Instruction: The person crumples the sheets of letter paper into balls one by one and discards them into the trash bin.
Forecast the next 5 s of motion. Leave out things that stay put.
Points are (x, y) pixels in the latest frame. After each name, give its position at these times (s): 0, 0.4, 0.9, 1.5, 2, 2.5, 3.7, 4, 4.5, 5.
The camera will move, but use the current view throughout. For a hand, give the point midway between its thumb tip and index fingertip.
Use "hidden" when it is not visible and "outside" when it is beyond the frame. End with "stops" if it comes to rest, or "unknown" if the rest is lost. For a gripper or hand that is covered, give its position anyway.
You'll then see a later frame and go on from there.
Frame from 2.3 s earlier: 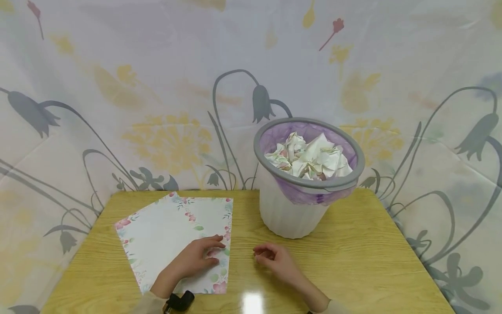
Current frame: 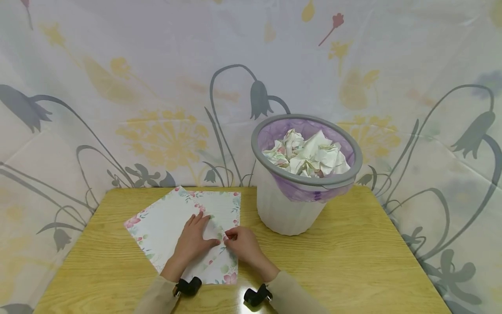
floral letter paper sheet: (177, 234) (199, 232) (206, 235) (213, 220) (220, 220) (224, 219) (233, 221) stops
left hand: (217, 228) (197, 223) (172, 210) (202, 223) (220, 227) (226, 226) (233, 210) stops
right hand: (227, 236) (247, 221) (252, 222) (251, 220) (248, 220) (246, 221) (255, 214) (253, 215) stops

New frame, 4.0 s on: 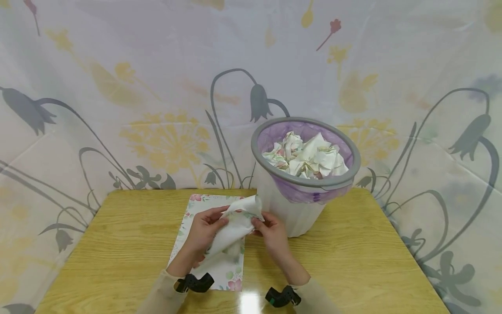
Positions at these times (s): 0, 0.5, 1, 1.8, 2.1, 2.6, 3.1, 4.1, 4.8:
floral letter paper sheet: (234, 223) (233, 224) (235, 224) (238, 227) (239, 225) (235, 220) (234, 219) (219, 212) (231, 221)
left hand: (233, 212) (234, 212) (233, 212) (233, 210) (233, 216) (229, 224) (229, 218) (217, 206) (232, 215)
right hand: (253, 216) (252, 217) (249, 216) (247, 219) (248, 218) (244, 220) (236, 225) (239, 227) (237, 216)

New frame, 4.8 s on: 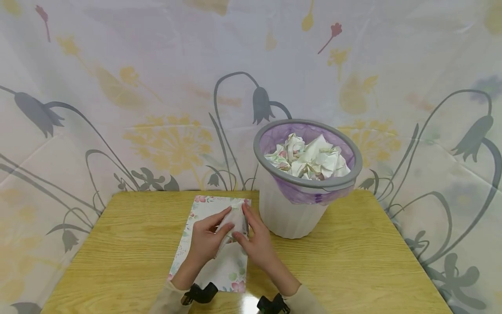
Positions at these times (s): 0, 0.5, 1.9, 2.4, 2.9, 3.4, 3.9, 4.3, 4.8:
floral letter paper sheet: (234, 222) (235, 226) (238, 229) (238, 229) (234, 229) (237, 231) (239, 239) (242, 236) (241, 232)
left hand: (234, 216) (238, 221) (244, 229) (241, 227) (240, 226) (237, 223) (235, 230) (242, 229) (235, 219)
right hand: (240, 217) (240, 224) (247, 224) (247, 228) (247, 224) (248, 225) (248, 230) (249, 228) (248, 225)

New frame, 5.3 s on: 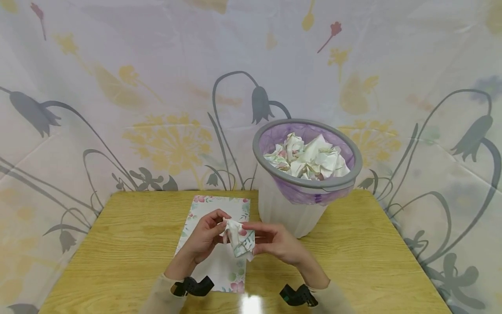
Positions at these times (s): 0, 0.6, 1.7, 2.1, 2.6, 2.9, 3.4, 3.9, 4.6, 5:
floral letter paper sheet: (240, 238) (239, 233) (242, 227) (247, 227) (250, 228) (247, 235) (249, 232) (246, 231) (248, 230) (244, 233)
left hand: (232, 220) (236, 219) (241, 222) (250, 224) (251, 233) (249, 232) (249, 231) (249, 230) (249, 232) (248, 228)
right hand: (249, 237) (249, 231) (250, 223) (253, 221) (257, 220) (253, 225) stops

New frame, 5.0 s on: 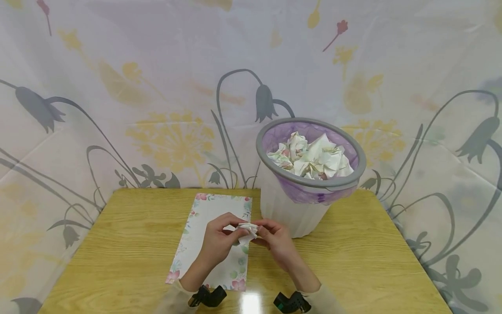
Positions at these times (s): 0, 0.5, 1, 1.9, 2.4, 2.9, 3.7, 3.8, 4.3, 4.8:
floral letter paper sheet: (246, 232) (250, 234) (253, 242) (249, 227) (251, 232) (251, 227) (254, 226) (256, 225) (258, 225) (252, 222)
left hand: (251, 227) (247, 226) (252, 231) (255, 227) (257, 231) (256, 230) (259, 228) (261, 227) (259, 225) (252, 223)
right hand: (257, 224) (259, 225) (264, 239) (259, 232) (259, 233) (256, 225) (264, 224) (267, 222) (268, 224) (289, 222)

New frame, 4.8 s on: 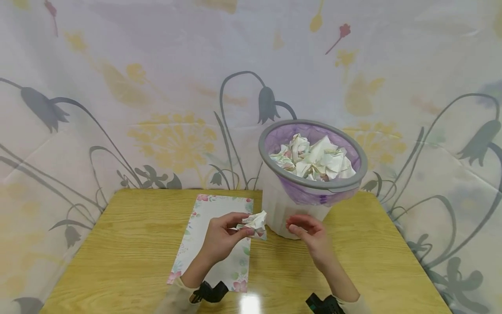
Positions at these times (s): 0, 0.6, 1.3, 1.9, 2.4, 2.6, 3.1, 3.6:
floral letter paper sheet: (254, 223) (239, 217) (228, 208) (230, 177) (243, 154) (251, 147) (267, 137) (283, 141)
left hand: (254, 224) (240, 218) (229, 208) (229, 178) (241, 155) (248, 148) (266, 135) (285, 134)
right hand: (291, 223) (360, 199) (363, 159) stops

